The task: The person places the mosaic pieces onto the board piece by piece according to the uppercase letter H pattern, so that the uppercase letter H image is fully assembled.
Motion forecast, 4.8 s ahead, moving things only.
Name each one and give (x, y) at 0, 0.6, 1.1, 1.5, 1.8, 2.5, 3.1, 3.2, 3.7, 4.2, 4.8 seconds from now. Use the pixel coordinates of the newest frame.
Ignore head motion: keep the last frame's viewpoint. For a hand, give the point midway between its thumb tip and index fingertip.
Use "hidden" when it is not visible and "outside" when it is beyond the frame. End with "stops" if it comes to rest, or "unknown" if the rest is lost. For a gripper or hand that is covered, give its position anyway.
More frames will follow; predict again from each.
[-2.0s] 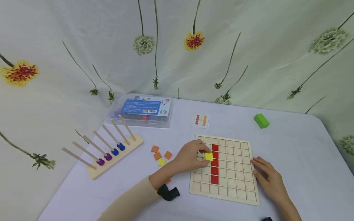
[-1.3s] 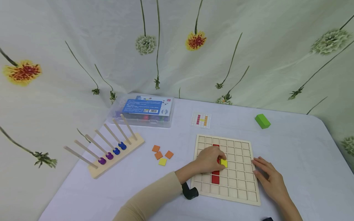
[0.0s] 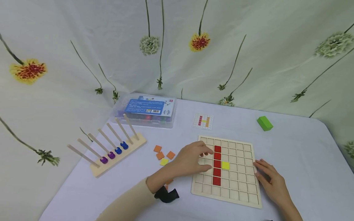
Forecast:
yellow square tile: (164, 162) (164, 162) (164, 162) (164, 162) (164, 162) (165, 162) (172, 156) (180, 155) (220, 157) (233, 163) (234, 166)
left hand: (205, 160) (158, 154) (156, 159) (158, 161) (158, 161) (158, 163) (167, 157) (174, 156) (214, 158) (226, 165) (227, 166)

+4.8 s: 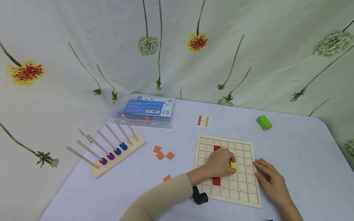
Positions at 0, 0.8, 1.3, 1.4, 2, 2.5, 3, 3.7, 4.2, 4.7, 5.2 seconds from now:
orange square tile: (157, 149) (157, 149) (157, 149) (157, 149) (157, 149) (157, 149) (157, 150) (157, 146) (181, 140) (220, 140) (241, 149)
left hand: (227, 166) (226, 166) (185, 145) (173, 142) (150, 146) (150, 149) (150, 149) (151, 147) (174, 141) (212, 141) (233, 150)

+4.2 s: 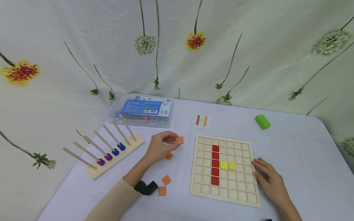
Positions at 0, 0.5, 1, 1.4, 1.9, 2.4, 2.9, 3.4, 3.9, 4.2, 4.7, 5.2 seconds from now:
orange square tile: (180, 140) (218, 140) (240, 149) (239, 151) stops
left hand: (173, 141) (210, 141) (231, 149) (232, 151) (231, 152) (232, 151) (205, 141) (156, 143) (152, 150) (153, 154) stops

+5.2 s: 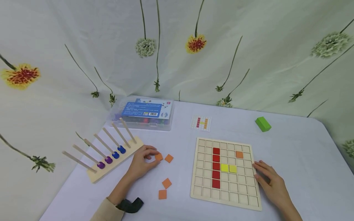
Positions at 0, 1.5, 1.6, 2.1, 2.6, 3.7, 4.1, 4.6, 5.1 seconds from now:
orange square tile: (159, 157) (239, 158) (241, 159) (241, 161) stops
left hand: (153, 157) (233, 159) (235, 159) (234, 161) (235, 162) (165, 141) (161, 151) (162, 155) (162, 157)

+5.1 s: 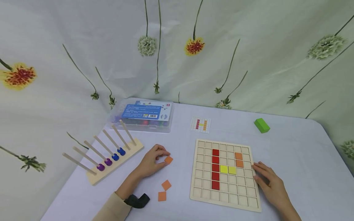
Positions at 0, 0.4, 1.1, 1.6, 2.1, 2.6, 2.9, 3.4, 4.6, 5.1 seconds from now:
orange square tile: (169, 160) (169, 158) (215, 153) (236, 165) (240, 171) stops
left hand: (162, 158) (162, 158) (208, 155) (229, 167) (232, 172) (232, 173) (232, 169) (188, 156) (162, 184) (161, 184)

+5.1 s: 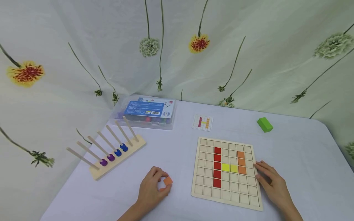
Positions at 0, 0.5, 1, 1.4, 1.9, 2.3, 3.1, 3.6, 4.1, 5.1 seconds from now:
orange square tile: (168, 181) (169, 179) (179, 170) (206, 165) (240, 173) (244, 177) stops
left hand: (163, 181) (164, 180) (175, 170) (202, 165) (235, 173) (238, 178) (239, 180) (224, 176) (169, 170) (161, 188)

